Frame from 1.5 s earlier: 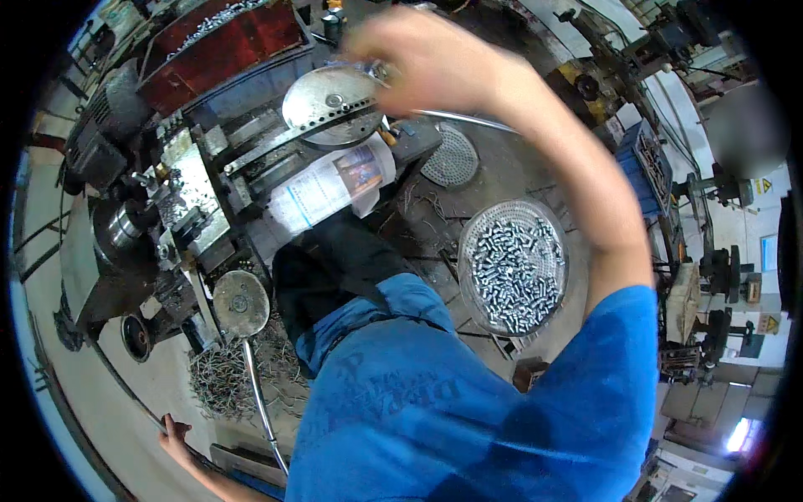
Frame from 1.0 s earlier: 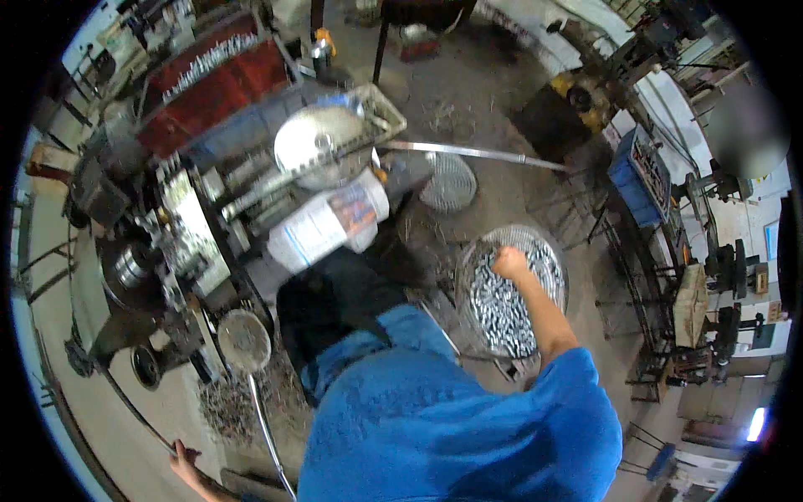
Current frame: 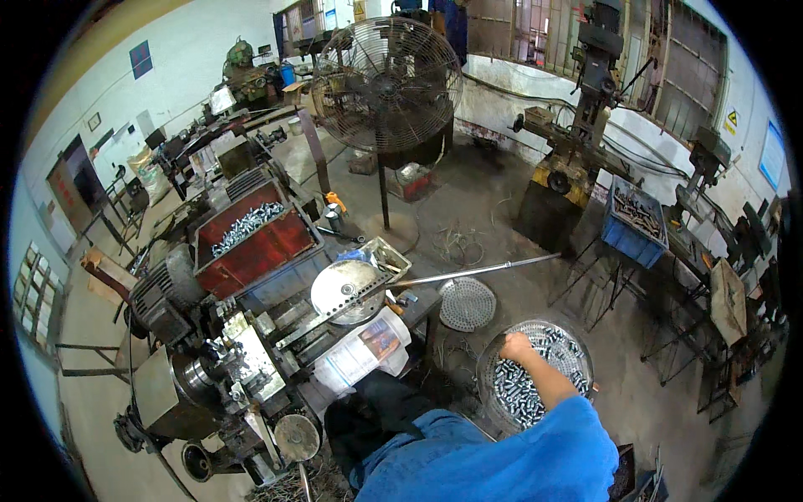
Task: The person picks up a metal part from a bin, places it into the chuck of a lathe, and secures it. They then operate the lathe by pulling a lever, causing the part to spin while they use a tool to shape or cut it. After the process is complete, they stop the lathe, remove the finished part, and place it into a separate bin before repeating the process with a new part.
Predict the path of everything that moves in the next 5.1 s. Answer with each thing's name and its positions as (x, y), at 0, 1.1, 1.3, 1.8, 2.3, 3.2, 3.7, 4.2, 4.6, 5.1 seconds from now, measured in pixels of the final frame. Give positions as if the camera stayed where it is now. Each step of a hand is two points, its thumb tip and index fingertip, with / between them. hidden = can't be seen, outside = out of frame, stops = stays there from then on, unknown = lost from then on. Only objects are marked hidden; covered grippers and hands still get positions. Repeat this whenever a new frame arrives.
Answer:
long curved clamping lever: (176, 481) outside outside outside outside outside stops
straight steel feed lever: (483, 270) (483, 270) (483, 270) hidden hidden (466, 278) (484, 283) (439, 346) (452, 328) (457, 278)
short black switch lever: hidden hidden hidden hidden hidden (245, 471) outside outside outside (247, 475)
small shiny metal part: hidden (281, 423) (275, 426) (222, 358) (220, 356) (218, 362) stops
left hand: outside (274, 421)/(285, 431) (267, 427)/(276, 434) outside outside (264, 480)/(254, 472) outside outside outside (262, 476)/(255, 479)
right hand: (502, 352)/(507, 344) (309, 435)/(284, 431) (301, 435)/(278, 433) (233, 360)/(229, 356) (235, 363)/(229, 362) (401, 300)/(392, 290) (492, 295)/(494, 284) (468, 378)/(475, 368) (488, 350)/(494, 341) (452, 313)/(445, 289)

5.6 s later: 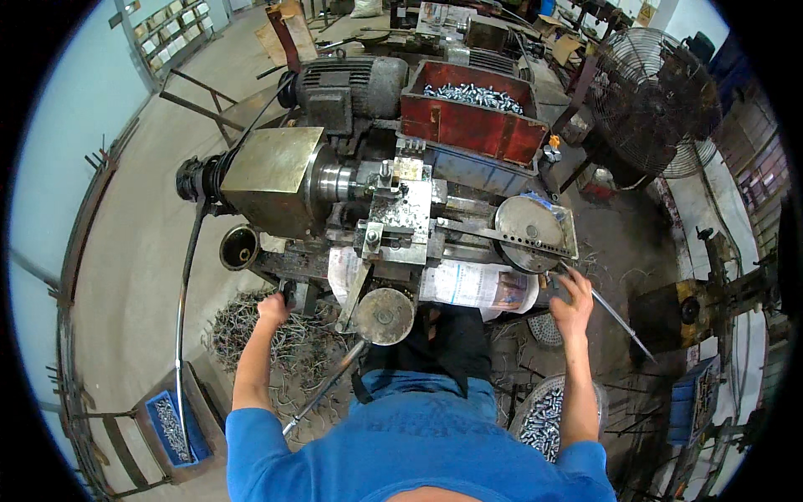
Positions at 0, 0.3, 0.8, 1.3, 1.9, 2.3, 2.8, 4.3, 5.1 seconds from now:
long curved clamping lever: (183, 291) (183, 291) (206, 301) (207, 292) (197, 286) (194, 278) (197, 273) (198, 340) (210, 330)
short black switch lever: (281, 291) (262, 278) (262, 278) (262, 278) hidden hidden hidden hidden hidden
small shiny metal part: (360, 184) (360, 184) (356, 179) (435, 91) hidden hidden hidden hidden hidden
small shiny metal part: hidden hidden hidden hidden hidden hidden hidden (380, 290) (362, 182)
left hand: (292, 306)/(278, 302) (240, 287)/(236, 280) (221, 330)/(207, 336) (223, 320)/(219, 324) (206, 312)/(205, 312) (201, 308)/(199, 310) (202, 305)/(200, 306) (385, 289)/(380, 302) (227, 349)/(218, 355)
right hand: (558, 298)/(563, 276) (428, 223)/(419, 198) (364, 205)/(363, 198) (441, 123)/(437, 104) (597, 339)/(599, 328) (542, 408)/(547, 399) (538, 398)/(541, 398) (411, 314)/(387, 300) (382, 199)/(369, 191)

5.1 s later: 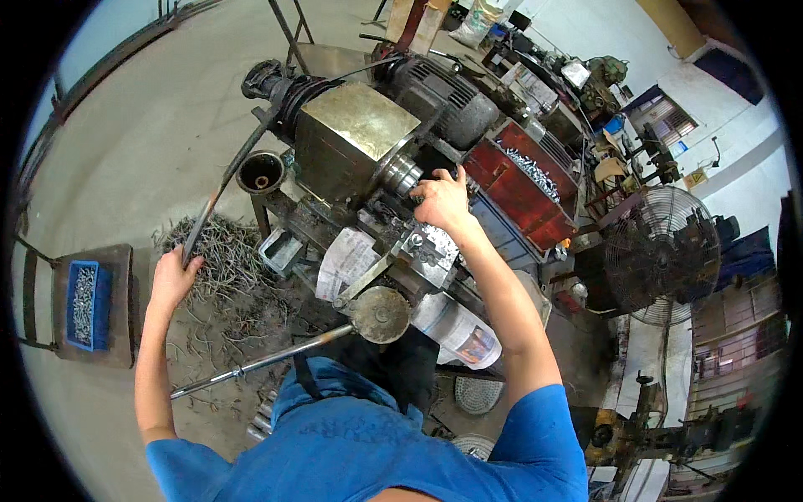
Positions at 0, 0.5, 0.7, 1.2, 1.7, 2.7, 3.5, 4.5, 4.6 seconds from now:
long curved clamping lever: (197, 232) (154, 185) (165, 176) (188, 171) (188, 171) (188, 171) (188, 171) (203, 195) (204, 192)
straight steel feed lever: (570, 414) (570, 414) (570, 414) (558, 404) (530, 413) (526, 415) (545, 401) stops
short black switch lever: hidden hidden hidden (261, 218) (219, 253) (245, 238) (268, 234) (267, 211) (267, 211)
small shiny metal part: (418, 187) (419, 187) (422, 189) (422, 189) (422, 189) (422, 189) (422, 189) (466, 153) hidden
left hand: (199, 261)/(184, 261) (130, 200)/(129, 197) (153, 193)/(149, 182) (255, 240)/(257, 233) (212, 271)/(209, 265) (240, 255)/(236, 252) (271, 254)/(262, 242) (195, 237)/(184, 238) (195, 234)/(183, 236)
right hand: (424, 211)/(416, 198) (424, 214)/(417, 198) (449, 225)/(445, 197) (535, 363)/(540, 348) (522, 419)/(529, 418) (521, 424)/(532, 417) (508, 351)/(519, 331) (450, 185)/(457, 165) (489, 180)/(506, 151)

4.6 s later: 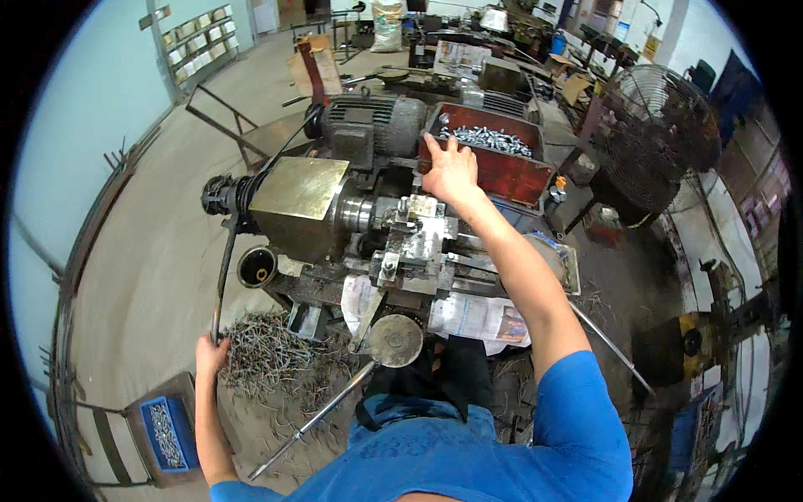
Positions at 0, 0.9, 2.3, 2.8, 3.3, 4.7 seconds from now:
long curved clamping lever: (218, 305) (213, 279) (205, 303) (208, 303) (247, 340) (220, 345)
small shiny metal part: hidden hidden hidden (550, 424) (503, 342) (380, 216)
left hand: (227, 341)/(219, 346) (222, 316)/(225, 319) (211, 325)/(214, 327) (214, 326)/(214, 328) (369, 332)/(366, 307) (231, 368)/(220, 363)
right hand: (434, 175)/(435, 141) (503, 367)/(504, 362) (568, 396)/(569, 394) (547, 429)/(550, 425) (502, 380)/(498, 350) (393, 237)/(392, 228)

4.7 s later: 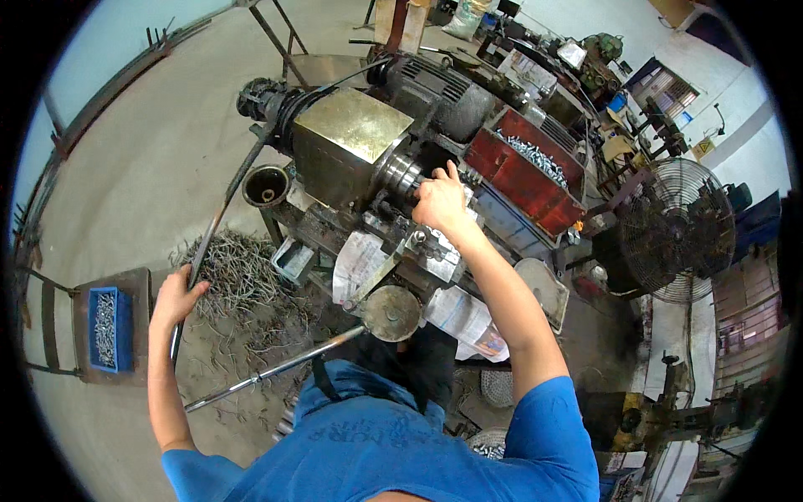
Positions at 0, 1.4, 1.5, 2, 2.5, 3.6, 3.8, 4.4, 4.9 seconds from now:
long curved clamping lever: (201, 255) (170, 198) (184, 198) (184, 198) (184, 198) (184, 198) (184, 198) (184, 198) (190, 208)
straight steel feed lever: (574, 391) (574, 391) (574, 391) (572, 390) (530, 399) (569, 385) stops
short black switch lever: hidden hidden hidden (271, 227) (229, 288) (271, 244) (279, 240) (279, 241) (275, 224)
left hand: (203, 283)/(192, 274) (168, 215)/(163, 204) (207, 224)/(201, 214) (267, 249)/(267, 243) (221, 306)/(220, 304) (264, 250)/(260, 242) (280, 252)/(272, 244) (280, 259)/(271, 249) (191, 247)/(174, 241)
right hand: (422, 211)/(424, 201) (458, 232)/(455, 208) (492, 262)/(492, 239) (555, 376)/(563, 361) (521, 429)/(530, 426) (559, 394)/(577, 385) (522, 396)/(541, 384) (529, 327)/(537, 307) (411, 206)/(412, 199)

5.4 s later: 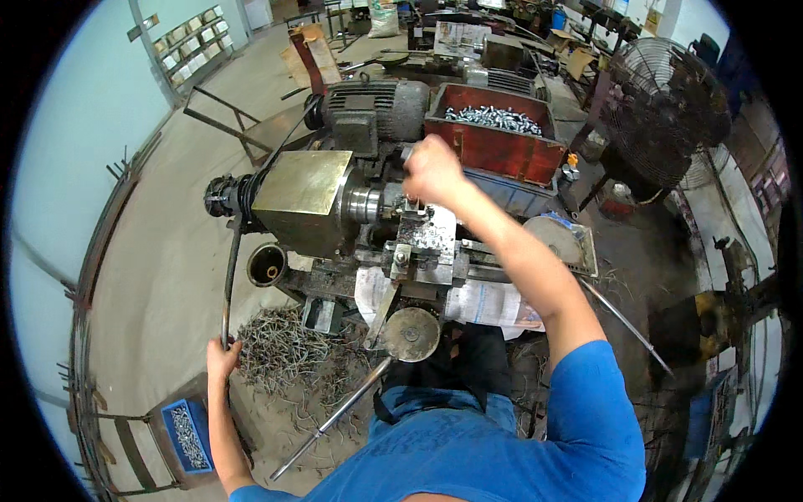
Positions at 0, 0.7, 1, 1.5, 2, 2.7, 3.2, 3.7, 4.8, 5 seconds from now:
long curved clamping lever: (227, 307) (216, 288) (218, 286) (220, 292) (233, 338) (233, 338) (236, 342) (233, 340) (203, 304) (203, 304)
short black switch lever: (289, 291) hidden hidden hidden hidden hidden hidden hidden (297, 306) (278, 327)
small shiny metal part: hidden hidden hidden (561, 409) (442, 312) (412, 275) (403, 195) (408, 197) (388, 205) (388, 205)
left hand: (238, 343)/(232, 347) (229, 322)/(232, 317) (231, 318)/(234, 316) (232, 327)/(224, 317) (426, 308)/(438, 314) (367, 296)/(367, 306) (250, 364)/(231, 348) (231, 362)/(221, 355) (296, 318)/(295, 311) (281, 340)/(276, 333)
right hand: (416, 185)/(419, 171) (612, 360)/(615, 349) (565, 427)/(567, 422) (561, 417)/(564, 412) (482, 359)/(463, 332) (428, 310)/(405, 290) (406, 221)/(400, 213) (400, 223)/(396, 214) (612, 322)/(617, 302) (631, 344)/(638, 333)

